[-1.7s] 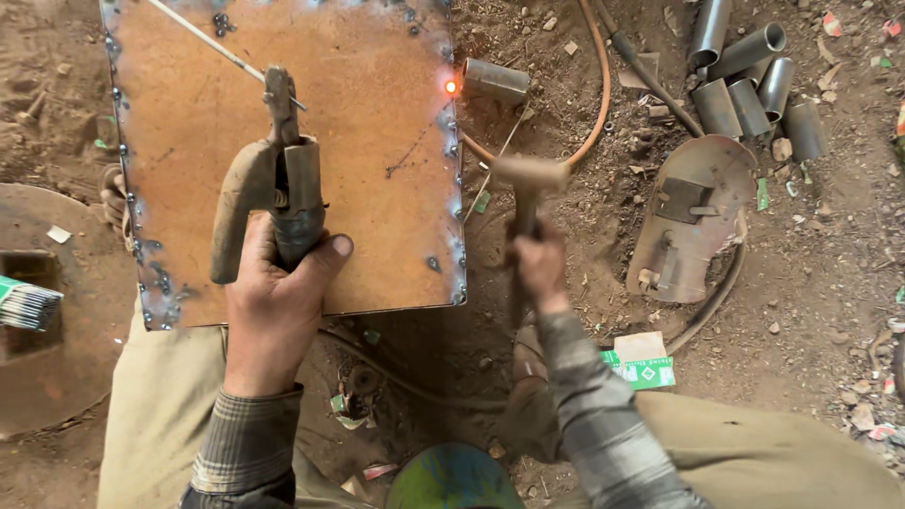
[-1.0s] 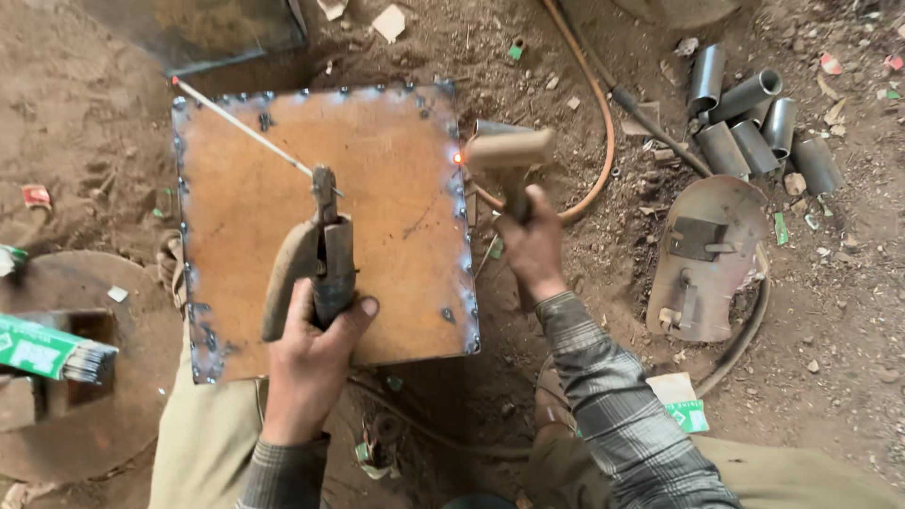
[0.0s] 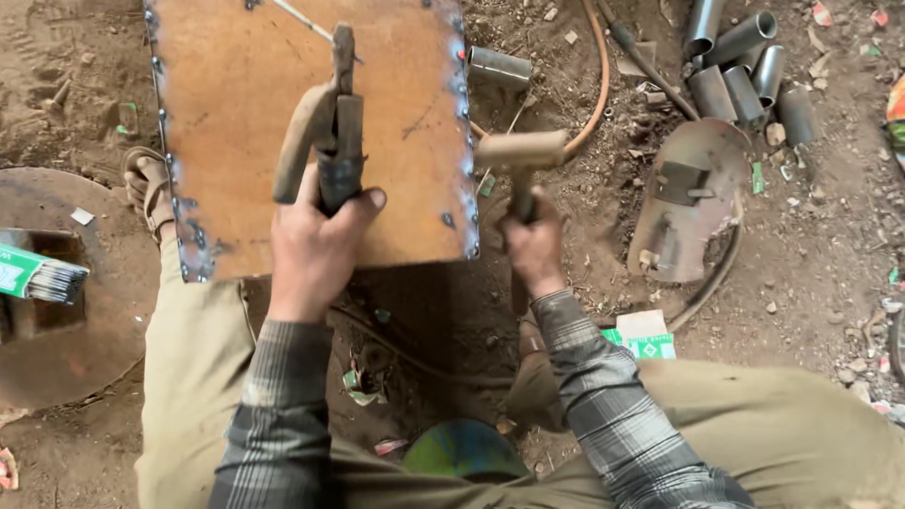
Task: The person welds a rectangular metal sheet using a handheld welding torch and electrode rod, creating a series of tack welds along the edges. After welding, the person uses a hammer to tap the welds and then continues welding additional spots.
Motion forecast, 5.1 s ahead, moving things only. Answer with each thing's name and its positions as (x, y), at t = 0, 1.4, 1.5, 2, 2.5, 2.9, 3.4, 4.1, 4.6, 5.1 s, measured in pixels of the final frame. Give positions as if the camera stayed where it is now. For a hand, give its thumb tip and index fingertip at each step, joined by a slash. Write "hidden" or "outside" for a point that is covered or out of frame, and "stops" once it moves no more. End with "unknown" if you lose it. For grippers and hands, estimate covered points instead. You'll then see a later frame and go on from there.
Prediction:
welding electrode holder with rod: (339, 134) (336, 141) (334, 153) (337, 156) (342, 182) (345, 179) (338, 169) (339, 170) (413, 279) (654, 400)
metal hammer: (520, 181) (536, 207) (540, 209) (544, 255) (504, 282) (504, 271) (560, 283) (541, 277) (508, 282) (505, 297)
left hand: (377, 195)/(351, 176) (374, 190)/(351, 180) (373, 187)/(351, 185) (373, 187)/(350, 165) (382, 193)/(353, 172) (378, 189)/(343, 171) (374, 197)/(348, 168) (376, 193)/(348, 162) (443, 344)/(431, 305) outside/(602, 459)
right hand: (505, 221)/(508, 216) (502, 257)/(516, 254) (507, 252)/(522, 250) (504, 289)/(520, 289) (478, 316)/(490, 301) (482, 307)/(495, 304) (502, 289)/(509, 287) (496, 301)/(500, 298) (500, 328)/(500, 287) (612, 434)/(633, 394)

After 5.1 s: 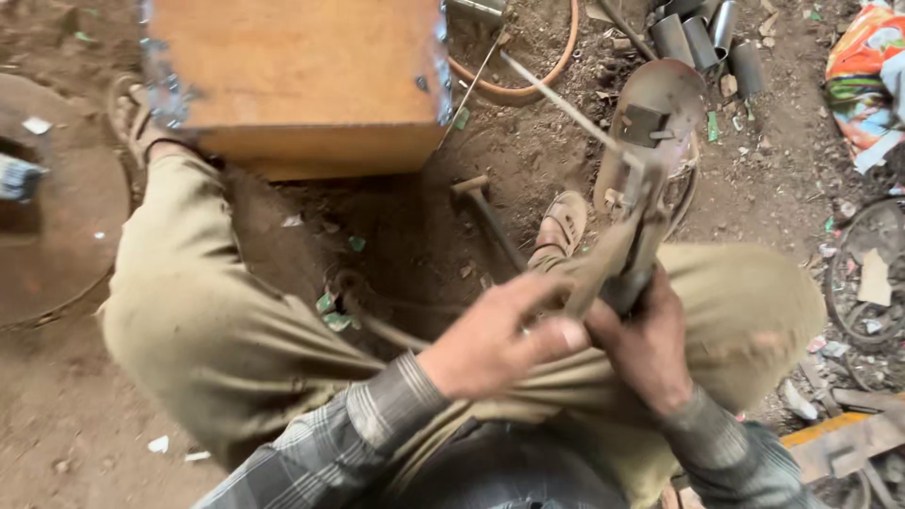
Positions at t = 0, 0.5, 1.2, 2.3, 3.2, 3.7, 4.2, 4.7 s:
welding electrode holder with rod: (626, 247) (595, 289) (586, 275) (592, 274) (601, 282) (598, 279) (611, 288) (613, 282)
left hand: (569, 335)/(579, 288) (572, 318)/(563, 288) (561, 305)/(557, 281) (562, 308)/(555, 286) (571, 322)/(573, 271) (578, 315)/(570, 287) (580, 314)/(586, 270) (594, 319)/(588, 290)
right hand: (587, 303)/(606, 269) (596, 334)/(615, 280) (578, 323)/(601, 261) (589, 310)/(604, 261) (595, 308)/(610, 261) (594, 327)/(609, 268) (596, 306)/(602, 282) (608, 324)/(624, 268)

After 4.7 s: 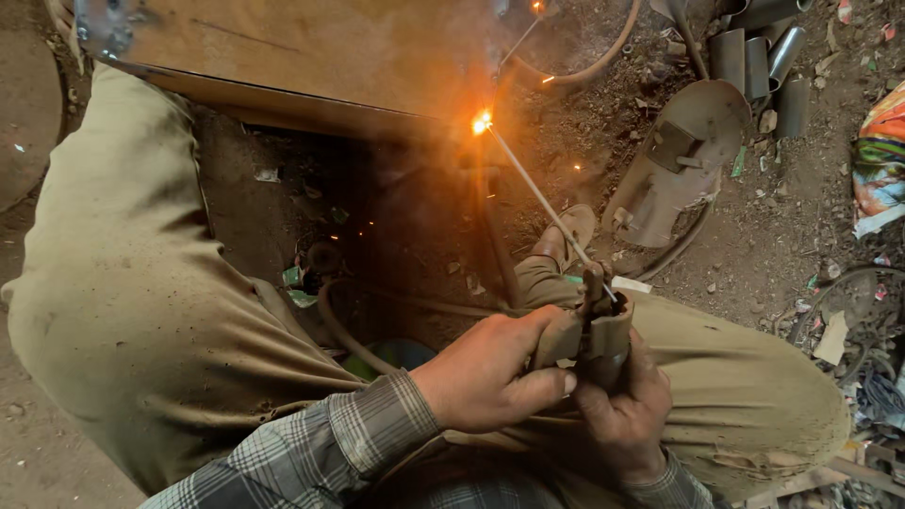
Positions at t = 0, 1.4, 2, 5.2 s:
welding electrode holder with rod: (598, 336) (607, 358) (656, 337) (598, 163)
left hand: (571, 385)/(570, 344) (580, 425)/(577, 382) (592, 462)/(602, 383) unknown
right hand: (581, 373)/(611, 316) (589, 410)/(618, 346) (632, 396)/(646, 345) (432, 118)/(446, 96)

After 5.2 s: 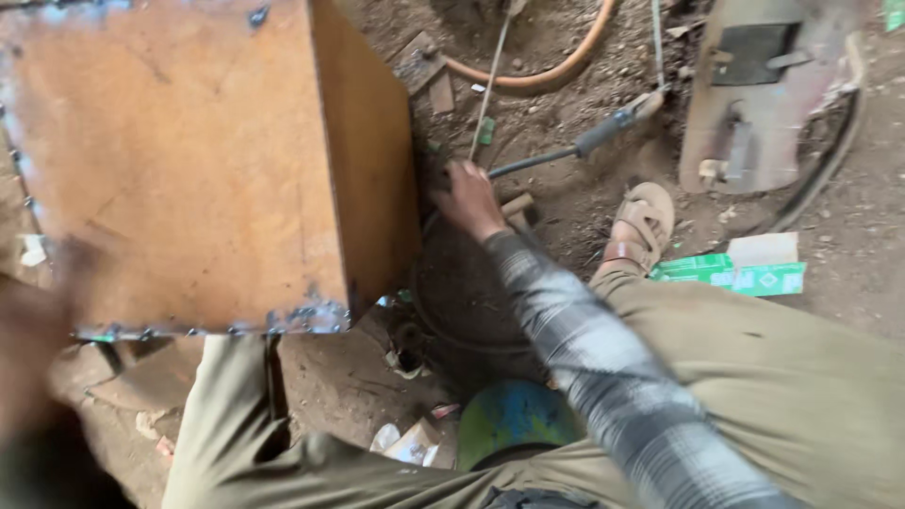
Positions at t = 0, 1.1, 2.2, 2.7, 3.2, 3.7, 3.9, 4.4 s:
welding electrode holder with rod: (622, 119) (622, 119) (622, 119) (619, 111) outside (667, 98) (600, 92) (544, 102)
rusty sheet-metal box: (205, 167) (208, 166) (234, 177) (194, 156) (189, 160) (179, 165) (165, 179) (165, 179)
right hand: (418, 176)/(425, 148) (470, 73)/(463, 65) (589, 159)/(599, 154) (579, 93)/(582, 105) (647, 38)/(688, 5) (654, 217)/(714, 33) (598, 191)/(638, 22) (570, 193)/(572, 41)

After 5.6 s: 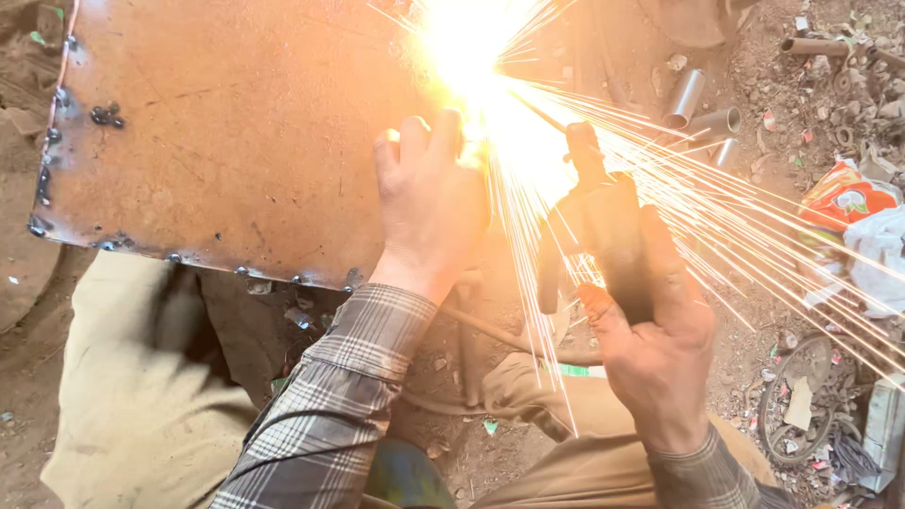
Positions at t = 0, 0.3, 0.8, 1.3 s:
welding electrode holder with rod: (611, 226) (643, 224) (624, 229) (625, 225)
right hand: (597, 294)/(650, 214) (602, 287)/(683, 210) (603, 289)/(664, 212) (606, 290)/(656, 222)

